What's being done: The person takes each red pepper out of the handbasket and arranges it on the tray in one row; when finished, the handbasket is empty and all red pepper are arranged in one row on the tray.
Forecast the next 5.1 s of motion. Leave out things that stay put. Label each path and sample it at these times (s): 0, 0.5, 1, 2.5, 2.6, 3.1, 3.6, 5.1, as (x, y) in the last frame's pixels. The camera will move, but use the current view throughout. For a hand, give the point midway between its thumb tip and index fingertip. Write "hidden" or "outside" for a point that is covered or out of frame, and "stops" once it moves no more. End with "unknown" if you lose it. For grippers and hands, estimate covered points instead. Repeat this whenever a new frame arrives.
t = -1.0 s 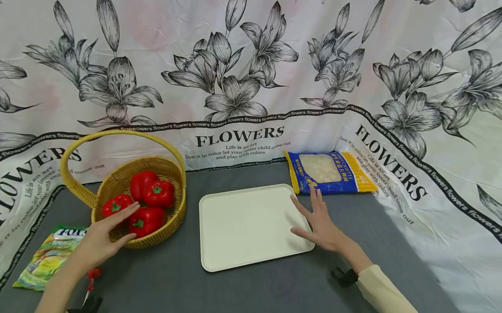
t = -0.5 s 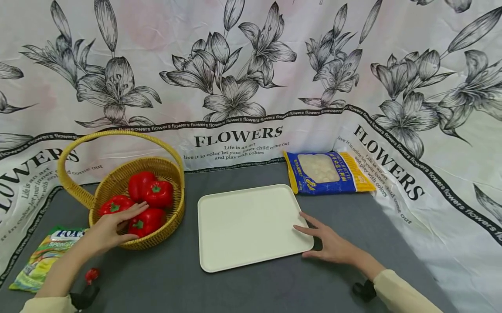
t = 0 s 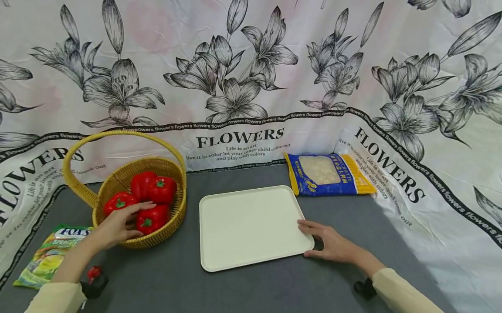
red bell pepper: (152, 219) (159, 211) (161, 209) (179, 192) (187, 191) (226, 189) (243, 188) (284, 184)
left hand: (155, 220) (164, 213) (166, 207) (181, 184) (188, 183) (227, 182) (247, 181) (288, 179)

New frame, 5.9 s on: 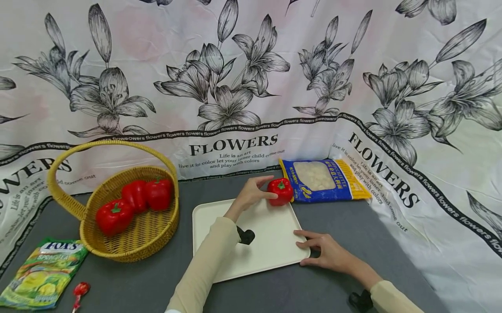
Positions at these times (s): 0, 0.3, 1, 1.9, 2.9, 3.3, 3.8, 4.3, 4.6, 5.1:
red bell pepper: (159, 195) (159, 195) (159, 195) (159, 195) (158, 200) (159, 202) (158, 206) (153, 207) (152, 203) (157, 203)
left hand: (279, 186) (263, 184) (192, 188) (156, 184) (162, 193) (162, 196) (164, 199) (159, 200) (157, 196) (162, 195)

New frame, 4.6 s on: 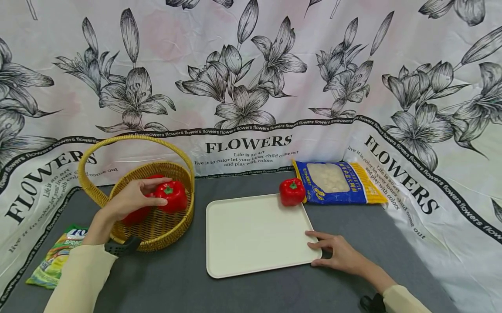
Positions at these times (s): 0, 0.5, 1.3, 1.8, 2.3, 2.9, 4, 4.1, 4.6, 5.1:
red bell pepper: (171, 197) (176, 197) (222, 205) (242, 203) (251, 197) (264, 195) (268, 194) stops
left hand: (174, 190) (179, 190) (226, 198) (247, 197) (255, 191) (270, 188) (274, 188) (273, 188) (267, 186) (241, 195)

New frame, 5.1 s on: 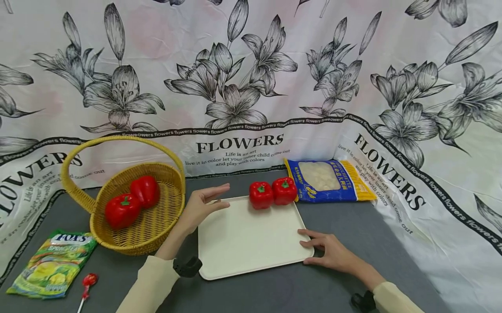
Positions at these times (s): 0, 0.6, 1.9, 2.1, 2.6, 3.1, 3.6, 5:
red bell pepper: (122, 210) (122, 210) (122, 210) (122, 210) (123, 210) (123, 210) (123, 209) (197, 199)
left hand: (233, 195) (180, 204) (125, 197) (124, 197) (130, 197) (133, 200) (132, 200) (200, 191)

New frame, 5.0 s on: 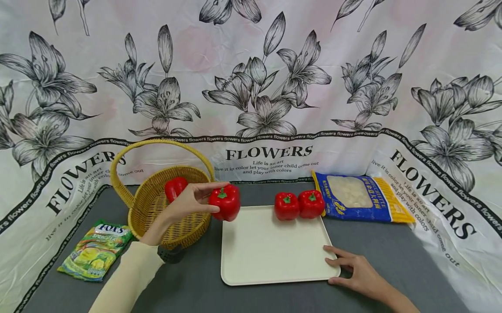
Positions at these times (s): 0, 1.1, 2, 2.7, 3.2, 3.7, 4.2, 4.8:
red bell pepper: (224, 203) (261, 206) stops
red bell pepper: (176, 189) (176, 189) (176, 189) (176, 189) (176, 189) (186, 193) (195, 197) (195, 198)
left hand: (228, 195) (266, 200) (263, 200) (182, 176) (174, 174) (186, 182) (194, 182) (195, 187)

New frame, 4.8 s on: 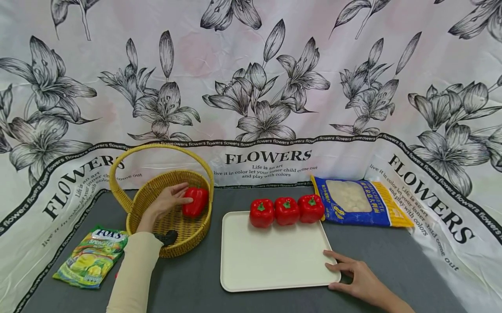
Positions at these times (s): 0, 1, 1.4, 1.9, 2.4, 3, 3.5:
red bell pepper: (195, 202) (194, 205) (194, 209) (192, 216) (188, 220) (191, 204) (219, 207)
left hand: (194, 191) (197, 196) (198, 202) (199, 208) (193, 212) (194, 196) (222, 198)

